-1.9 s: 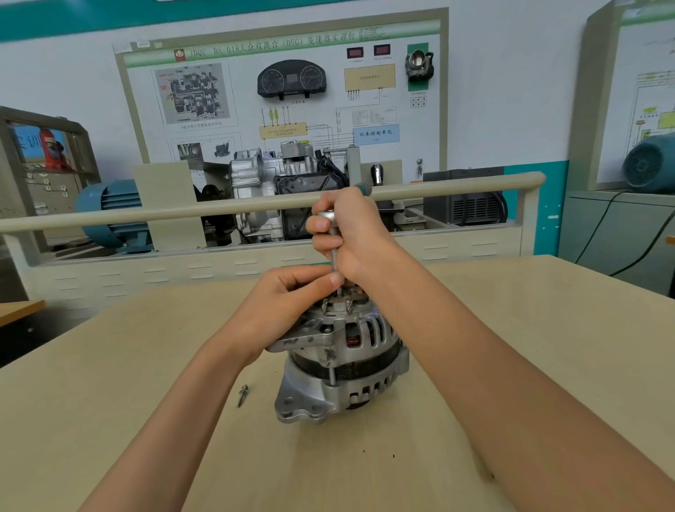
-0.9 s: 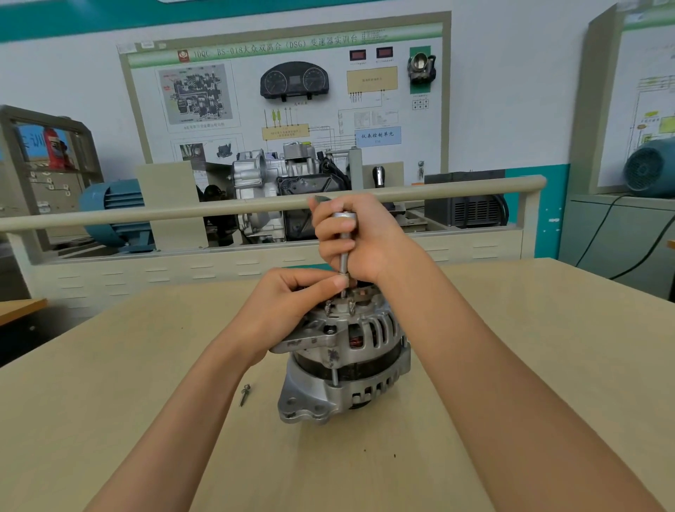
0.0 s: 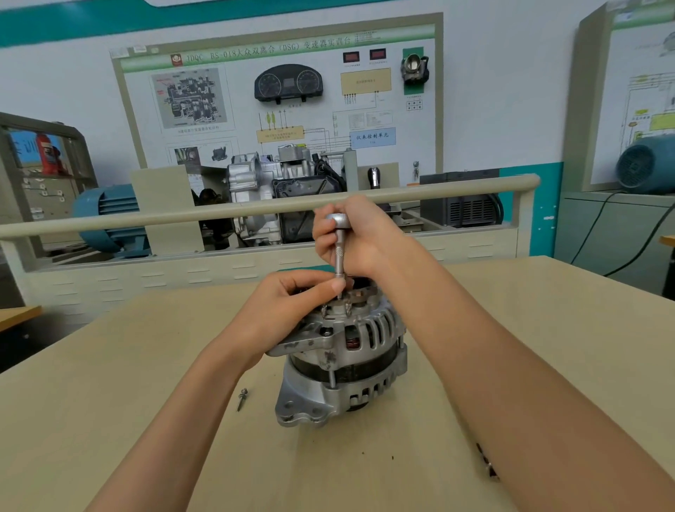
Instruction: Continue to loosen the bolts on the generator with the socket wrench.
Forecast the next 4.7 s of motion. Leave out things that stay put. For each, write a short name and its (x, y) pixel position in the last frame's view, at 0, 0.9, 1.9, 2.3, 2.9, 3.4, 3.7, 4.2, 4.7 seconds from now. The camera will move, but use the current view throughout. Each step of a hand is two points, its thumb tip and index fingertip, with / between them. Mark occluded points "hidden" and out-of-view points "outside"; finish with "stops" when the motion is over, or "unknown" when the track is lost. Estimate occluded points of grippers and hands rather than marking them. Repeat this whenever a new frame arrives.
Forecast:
green-handled ratchet socket wrench: (340, 221) (338, 222) (336, 220) (343, 221) (330, 220) (328, 225) (336, 220) (325, 226) (331, 223)
left hand: (343, 281)/(360, 275) (344, 279)/(364, 278) (349, 286)/(362, 288) (358, 280)/(369, 280) (345, 283)/(361, 293) (348, 285)/(364, 291) (344, 285)/(361, 302) (352, 286)/(363, 292) (351, 286)/(363, 287)
right hand: (327, 220)/(320, 208) (306, 215)/(295, 205) (348, 215)/(332, 203) (316, 220)/(296, 210) (334, 215)/(336, 196) (294, 222)/(273, 216) (355, 215)/(370, 193) (292, 224)/(273, 214) (295, 225)/(270, 220)

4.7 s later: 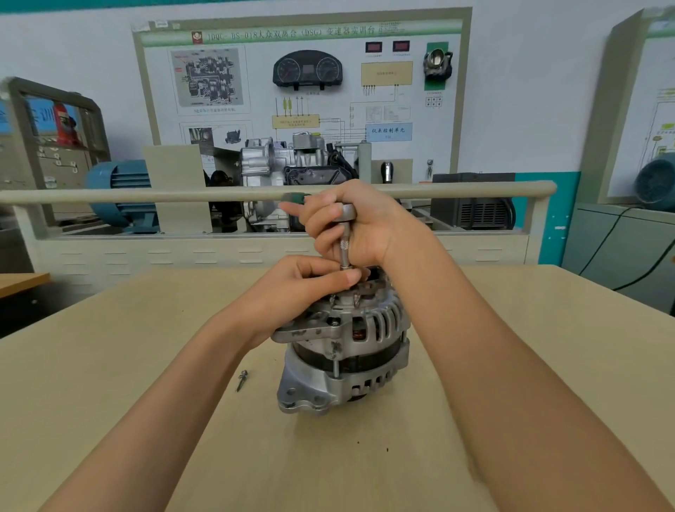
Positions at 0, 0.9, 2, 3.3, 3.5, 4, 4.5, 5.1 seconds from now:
left hand: (360, 277)/(371, 279) (359, 281)/(371, 290) (366, 278)/(373, 288) (357, 282)/(371, 293) (364, 281)/(376, 292) (360, 279)/(374, 292) (358, 280)/(373, 292) (367, 280)/(378, 285)
right hand: (308, 212)/(283, 205) (363, 206)/(367, 185) (315, 204)/(303, 191) (350, 200)/(348, 183) (344, 202)/(336, 189) (368, 207)/(364, 190) (374, 210)/(365, 190) (366, 205)/(357, 188)

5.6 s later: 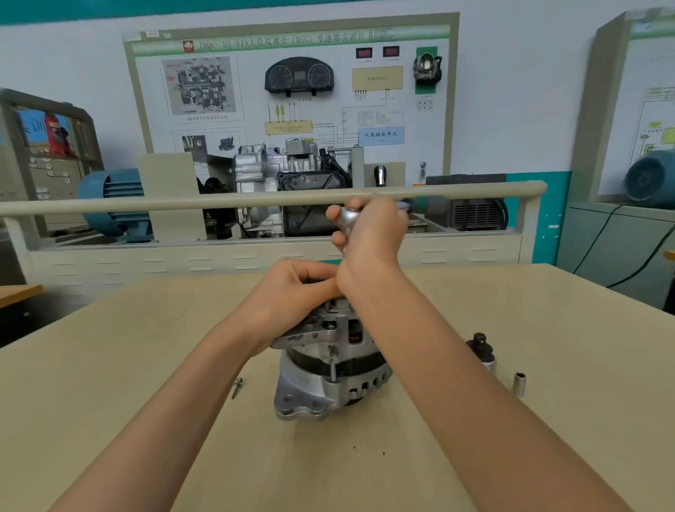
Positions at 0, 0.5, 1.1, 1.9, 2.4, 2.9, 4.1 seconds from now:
left hand: (357, 280)/(371, 286) (354, 281)/(368, 288) (344, 286)/(361, 298) (357, 281)/(364, 292) (359, 280)/(361, 290) (357, 279)/(364, 289) (363, 282)/(369, 287)
right hand: (362, 210)/(359, 195) (364, 209)/(356, 190) (356, 211)/(358, 191) (302, 206)/(302, 197) (309, 209)/(309, 198) (319, 210)/(325, 197) (314, 210)/(313, 197)

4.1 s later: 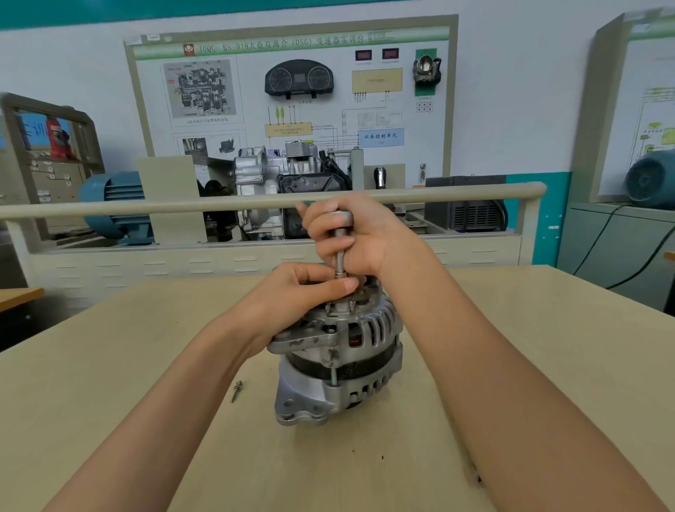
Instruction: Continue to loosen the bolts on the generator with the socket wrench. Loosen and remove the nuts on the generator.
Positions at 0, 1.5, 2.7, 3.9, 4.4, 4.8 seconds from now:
green-handled ratchet socket wrench: (341, 220) (350, 218) (409, 224) (392, 225) stops
small steel bolt: hidden hidden hidden (237, 313) (223, 396) (229, 391)
left hand: (361, 287)/(367, 291) (348, 287)/(360, 296) (342, 284)/(348, 289) (237, 299)/(239, 304) (225, 386)/(222, 395) (232, 342)/(233, 353)
right hand: (313, 214)/(311, 202) (373, 212)/(373, 202) (408, 209)/(406, 217) (385, 211)/(387, 224) stops

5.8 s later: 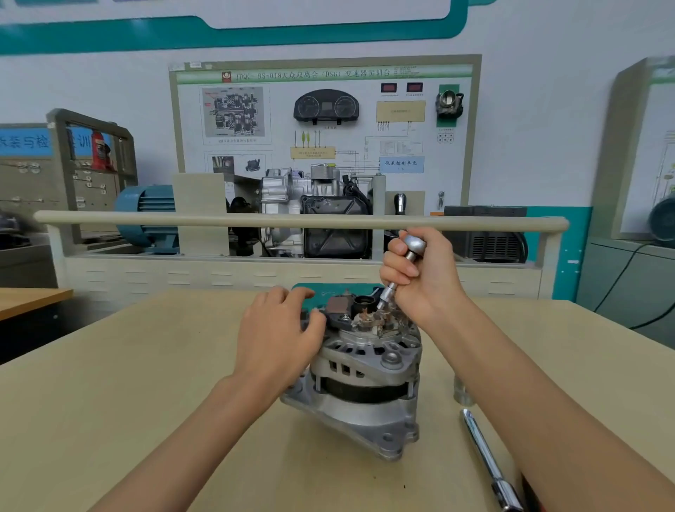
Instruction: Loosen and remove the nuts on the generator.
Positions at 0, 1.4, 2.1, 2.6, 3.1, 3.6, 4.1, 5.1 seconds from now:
green-handled ratchet socket wrench: (415, 245) (380, 247) (381, 249) (381, 248) (390, 250) (390, 249) (374, 247) (375, 247)
silver generator (alternator): (359, 375) (373, 371) (375, 371) (377, 371) stops
left hand: (313, 299)/(309, 277) (341, 316)/(332, 317) (356, 320)/(343, 307) (372, 301)/(390, 303) (386, 299)/(396, 305) (386, 298)/(397, 298) (387, 301)/(385, 317) (388, 309)/(395, 308)
right hand: (399, 233)/(408, 241) (367, 237)/(375, 244) (365, 239)/(375, 246) (357, 244)/(334, 249) (392, 240)/(396, 232) (352, 230)/(347, 238) (365, 240)/(356, 232) (390, 238)/(382, 225)

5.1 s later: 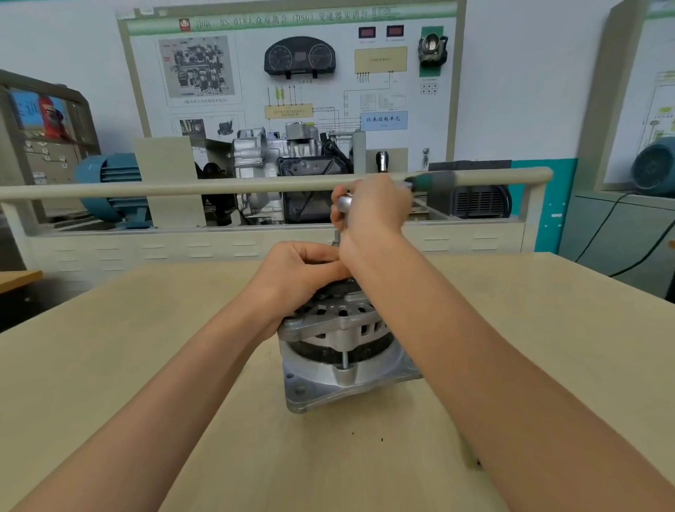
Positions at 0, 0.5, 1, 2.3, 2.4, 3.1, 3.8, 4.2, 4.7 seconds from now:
green-handled ratchet socket wrench: (346, 203) (349, 201) (342, 203) (341, 205) (342, 204) (351, 202) (331, 206) (327, 206) (336, 204)
left hand: (359, 266)/(366, 265) (356, 264)/(368, 271) (362, 262)/(370, 264) (361, 258)/(373, 257) (361, 261)/(371, 257) (374, 251)/(359, 266) (341, 262)/(349, 270) (347, 261)/(354, 263) (354, 261)/(359, 266)
right hand: (361, 190)/(353, 177) (364, 192)/(359, 177) (340, 192)/(324, 180) (293, 181)/(278, 195) (300, 180)/(281, 194) (334, 186)/(317, 183) (355, 184)/(341, 180) (279, 192)/(259, 198) (300, 198)/(278, 200)

